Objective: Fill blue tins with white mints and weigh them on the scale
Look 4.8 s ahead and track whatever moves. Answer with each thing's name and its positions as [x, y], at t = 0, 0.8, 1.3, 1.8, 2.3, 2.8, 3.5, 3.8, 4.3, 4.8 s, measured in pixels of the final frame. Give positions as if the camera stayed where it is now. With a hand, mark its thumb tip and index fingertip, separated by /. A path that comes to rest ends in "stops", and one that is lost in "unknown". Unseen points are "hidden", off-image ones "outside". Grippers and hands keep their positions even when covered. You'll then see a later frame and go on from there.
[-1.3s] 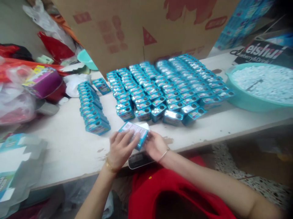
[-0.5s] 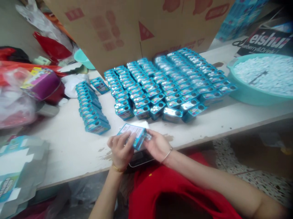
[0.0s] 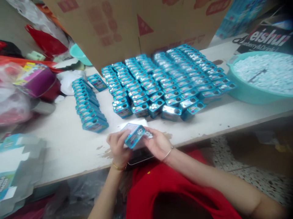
blue mint tin: [134, 135] [131, 132] [131, 132] [135, 131] [131, 134] [129, 131] [131, 131] stops
handful of white mints: [148, 134] [168, 137] [165, 138] [151, 134] [149, 136] [156, 135] [165, 153] [168, 167] [166, 158] [156, 151]
left hand: [132, 139]/[130, 131] [100, 141]/[101, 131] [116, 140]/[111, 130] [134, 139]/[139, 131] [131, 140]/[135, 133] [133, 135]/[127, 128] [131, 153]/[129, 147] [163, 163]/[162, 161] [142, 149]/[143, 145] [148, 148]/[150, 143]
right hand: [146, 129]/[144, 127] [167, 133]/[163, 131] [163, 134]/[160, 131] [150, 129]/[148, 128] [147, 129]/[143, 126] [154, 130]/[151, 128] [159, 141]/[158, 151] [157, 156]/[162, 169] [159, 151]/[155, 152] [149, 137]/[151, 151]

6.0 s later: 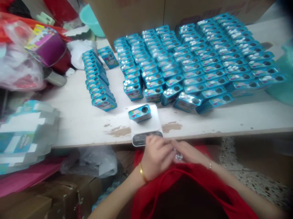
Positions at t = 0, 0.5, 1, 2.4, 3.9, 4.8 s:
blue mint tin: [134, 92] [134, 92] [134, 92] [129, 89] [140, 114] [140, 114]
handful of white mints: [178, 156] [182, 160] [182, 156] hidden [183, 148] [163, 122]
left hand: [175, 151]/[175, 149] [180, 157]/[178, 157] [177, 154]/[178, 150] [131, 87]/[130, 81] [179, 146]/[180, 145] [144, 108]/[146, 110]
right hand: [172, 143]/[175, 161] [173, 145]/[178, 163] [173, 142]/[174, 159] [179, 121]/[178, 131] [174, 136]/[166, 134] [161, 115]/[157, 112]

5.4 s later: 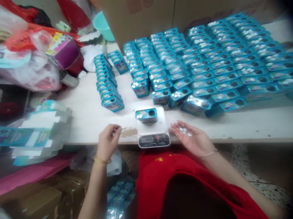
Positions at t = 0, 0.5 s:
handful of white mints: [185, 131] [191, 137]
left hand: [121, 128]/[121, 129] [155, 135]/[161, 128]
right hand: [184, 125]/[180, 121] [188, 130]/[184, 127]

